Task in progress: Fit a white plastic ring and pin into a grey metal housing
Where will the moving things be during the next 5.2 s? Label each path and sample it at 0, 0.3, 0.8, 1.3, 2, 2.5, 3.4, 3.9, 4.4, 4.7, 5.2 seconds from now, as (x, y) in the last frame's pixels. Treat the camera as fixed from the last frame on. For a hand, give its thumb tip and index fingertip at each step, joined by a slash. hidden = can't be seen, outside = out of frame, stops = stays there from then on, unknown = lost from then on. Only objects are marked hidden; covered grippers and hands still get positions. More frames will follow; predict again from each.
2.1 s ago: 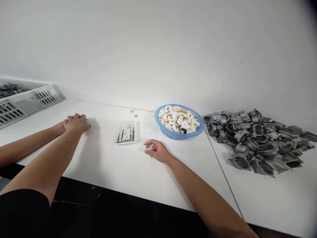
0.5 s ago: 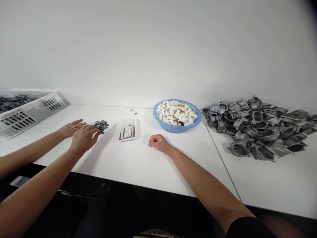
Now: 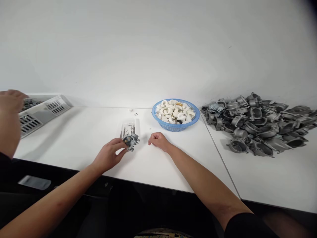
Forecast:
grey metal housing: (131, 141) (144, 149) (151, 147) (148, 144) (152, 145) stops
left hand: (127, 149)/(128, 148) (138, 157)/(140, 157) (145, 156)/(148, 156) (147, 152)/(147, 151) (151, 153)/(153, 150) (131, 137)/(130, 133) (127, 134)/(126, 135) (127, 133)/(127, 134) (143, 131)/(146, 132) (147, 131)/(149, 133) (183, 120)/(183, 114)
right hand: (150, 142)/(155, 142) (152, 137)/(154, 139) (152, 136)/(157, 138) (152, 136)/(157, 138) (152, 134)/(157, 137) (153, 133)/(158, 136) (153, 134)/(157, 136) (153, 134)/(157, 136) (151, 130)/(150, 130) (152, 129)/(152, 132) (154, 131)/(157, 132)

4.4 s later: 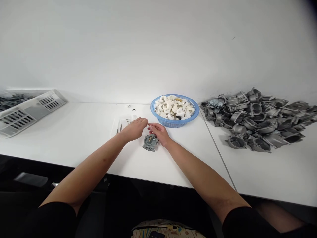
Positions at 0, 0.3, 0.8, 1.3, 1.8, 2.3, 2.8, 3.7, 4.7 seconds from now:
white plastic ring: hidden hidden hidden (162, 106) (147, 124) (145, 126) (144, 132) (142, 139) (141, 136)
left hand: (142, 127)/(145, 128) (145, 128)/(148, 129) (183, 116)/(183, 110) (167, 108)/(165, 107) (145, 121)/(148, 122) (147, 124)/(147, 123) (145, 134)/(148, 128) (147, 141)/(141, 135) (148, 139)/(142, 131)
right hand: (150, 127)/(149, 126) (150, 126)/(150, 128) (153, 127)/(155, 128) (151, 125)/(151, 128) (151, 124)/(151, 125) (150, 125)/(150, 126) (149, 127)/(150, 128) (146, 130)/(147, 132) (145, 131)/(146, 132)

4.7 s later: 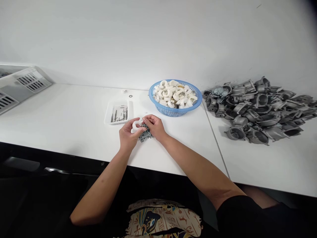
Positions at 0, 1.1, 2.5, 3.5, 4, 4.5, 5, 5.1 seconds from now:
grey metal housing: (145, 132) (145, 132) (145, 135) (142, 135) (139, 133) stops
white plastic ring: (138, 124) (134, 125) (139, 131) (141, 133) (139, 129) stops
left hand: (145, 128)/(140, 119) (128, 124)/(140, 124) (144, 131)/(143, 127) (150, 141)/(146, 123) (143, 138)/(137, 127) (142, 136)/(139, 125) stops
right hand: (143, 119)/(143, 120) (142, 118)/(143, 121) (145, 120)/(146, 121) (145, 120)/(146, 120) (143, 121)/(144, 121) (142, 122)/(141, 121) (151, 125)/(150, 125) (153, 125)/(151, 125)

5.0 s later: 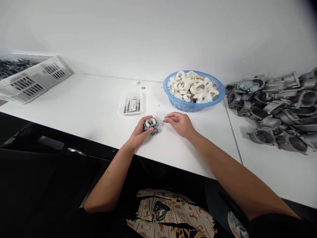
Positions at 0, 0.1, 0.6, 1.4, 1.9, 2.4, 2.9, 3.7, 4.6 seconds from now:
small metal pin: (164, 120) (165, 118) (157, 126) (156, 127) (156, 126) (156, 128) (157, 127) (157, 128) hidden
right hand: (164, 119)/(163, 119) (165, 119)/(164, 119) (159, 127)/(157, 125) (159, 126)/(156, 128) (160, 125)/(156, 122) (157, 127)/(161, 128) (160, 127)/(157, 128) (159, 129)/(156, 128) (154, 143)/(154, 117)

